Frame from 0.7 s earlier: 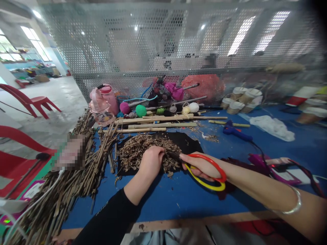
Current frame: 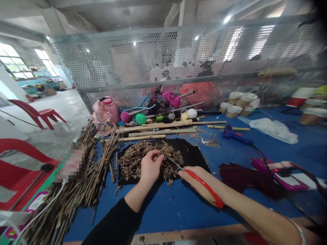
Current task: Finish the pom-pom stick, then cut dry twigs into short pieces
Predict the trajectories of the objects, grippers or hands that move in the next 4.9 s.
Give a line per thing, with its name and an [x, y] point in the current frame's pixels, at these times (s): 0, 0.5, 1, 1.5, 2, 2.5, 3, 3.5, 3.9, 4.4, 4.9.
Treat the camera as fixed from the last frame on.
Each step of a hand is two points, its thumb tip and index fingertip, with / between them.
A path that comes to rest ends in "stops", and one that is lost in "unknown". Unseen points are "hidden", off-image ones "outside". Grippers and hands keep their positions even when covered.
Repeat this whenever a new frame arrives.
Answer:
scissors with red and yellow handles: [194, 178] [190, 176] [201, 170] [202, 147] [188, 168] [195, 153] [188, 166] [186, 173] [187, 170] [185, 172] [188, 170]
left hand: [163, 155]/[161, 153] [165, 159]/[165, 159] [163, 158]/[163, 153] [175, 180]/[175, 184] [166, 153]/[165, 154] [166, 164]/[169, 162] [165, 158]/[166, 159] [165, 158]/[168, 162] [166, 155]/[167, 159] [164, 158]/[166, 164] [163, 156]/[165, 160]
right hand: [177, 172]/[190, 182] [174, 168]/[188, 180] [193, 156]/[190, 171] [203, 136]/[188, 146] [180, 178]/[178, 155] [184, 154]/[185, 145] [178, 172]/[177, 152] [177, 187]/[173, 159] [176, 177]/[176, 167] [177, 186]/[173, 161] [178, 177]/[178, 169]

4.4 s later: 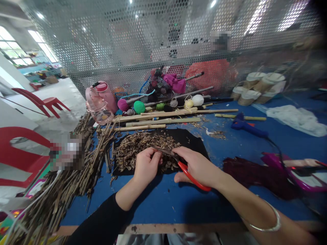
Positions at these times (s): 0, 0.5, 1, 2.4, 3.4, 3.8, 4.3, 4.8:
scissors with red and yellow handles: [182, 167] [186, 165] [207, 148] [188, 163] [189, 158] [185, 165] stops
left hand: [160, 151]/[162, 157] [159, 149]/[161, 152] [182, 157]/[179, 146] [164, 147]/[160, 144] [157, 149]/[155, 139] [164, 150]/[161, 147] [164, 154]/[163, 152] [157, 148]/[159, 150]
right hand: [172, 182]/[170, 154] [174, 172]/[175, 163] [201, 151]/[190, 148] [180, 179]/[175, 148] [177, 168]/[177, 147] [176, 179]/[173, 150] [173, 177]/[171, 152] [172, 174]/[172, 154]

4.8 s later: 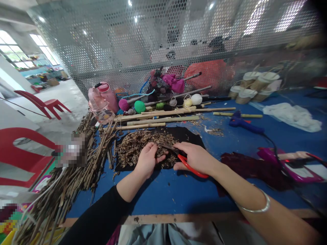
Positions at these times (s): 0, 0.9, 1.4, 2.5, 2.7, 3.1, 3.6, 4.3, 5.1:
scissors with red and yellow handles: [183, 159] [186, 156] [184, 158] [195, 148] [195, 146] [196, 145] [192, 150] [188, 156] [185, 157]
left hand: [158, 145]/[159, 146] [160, 144]/[159, 141] [162, 147]/[164, 150] [167, 165]/[167, 163] [166, 153]/[167, 152] [175, 151]/[179, 142] [160, 137]/[159, 131] [168, 144]/[160, 142] [166, 146]/[159, 141]
right hand: [172, 168]/[172, 150] [177, 167]/[176, 144] [173, 165]/[174, 152] [184, 151]/[185, 143] [184, 150]/[185, 142] [185, 147]/[185, 138] [181, 158]/[180, 141] [177, 161]/[178, 151] [175, 169]/[174, 147]

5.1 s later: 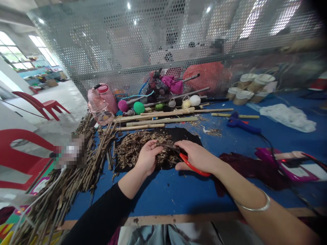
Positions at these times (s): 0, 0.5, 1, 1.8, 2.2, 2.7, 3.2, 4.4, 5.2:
scissors with red and yellow handles: [184, 157] [185, 156] [189, 155] [193, 148] [193, 146] [193, 146] [192, 146] [195, 144] [195, 144]
left hand: [165, 146]/[158, 142] [162, 142]/[159, 143] [163, 143]/[162, 146] [157, 161]/[162, 145] [160, 147]/[167, 145] [172, 163]/[172, 144] [160, 140]/[164, 136] [174, 149]/[170, 134] [166, 138]/[168, 134]
right hand: [175, 169]/[173, 147] [174, 160]/[175, 153] [177, 158]/[183, 160] [184, 152]/[188, 148] [184, 150]/[188, 145] [183, 149]/[188, 144] [183, 148]/[188, 143] [184, 145]/[192, 144] [185, 145]/[189, 141]

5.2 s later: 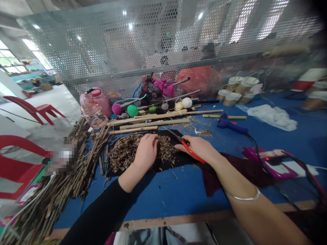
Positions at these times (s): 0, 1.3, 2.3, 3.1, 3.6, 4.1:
scissors with red and yellow handles: [185, 145] [189, 170] [190, 171] [192, 175] [193, 176] [190, 174]
left hand: [157, 140]/[160, 137] [157, 148]/[160, 149] [155, 145]/[157, 143] [156, 145]/[155, 142] [157, 146]/[158, 145] [160, 150]/[160, 149]
right hand: [176, 146]/[181, 143] [175, 156]/[181, 170] [178, 152]/[181, 171] [180, 152]/[179, 174] [182, 152]/[179, 175] [178, 152]/[176, 174]

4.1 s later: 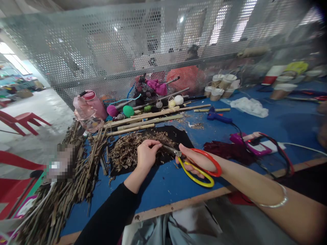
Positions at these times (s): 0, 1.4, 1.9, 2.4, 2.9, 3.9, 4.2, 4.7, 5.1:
scissors with red and yellow handles: [190, 161] [208, 155] [206, 158] [188, 153] [190, 152] [186, 155] [198, 157] [205, 155] [205, 155]
left hand: [160, 144]/[160, 144] [173, 145]/[164, 136] [160, 142]/[163, 138] [161, 144]/[166, 139] [157, 141]/[159, 136] [156, 145]/[164, 143] [157, 139]/[157, 132] [170, 141]/[163, 131] [161, 143]/[163, 140]
right hand: [178, 143]/[178, 163] [199, 138]/[196, 156] [194, 140]/[194, 161] [177, 136]/[178, 156] [177, 136]/[179, 154] [171, 146]/[178, 159] [183, 141]/[187, 159] [193, 138]/[192, 157] [191, 138]/[192, 157]

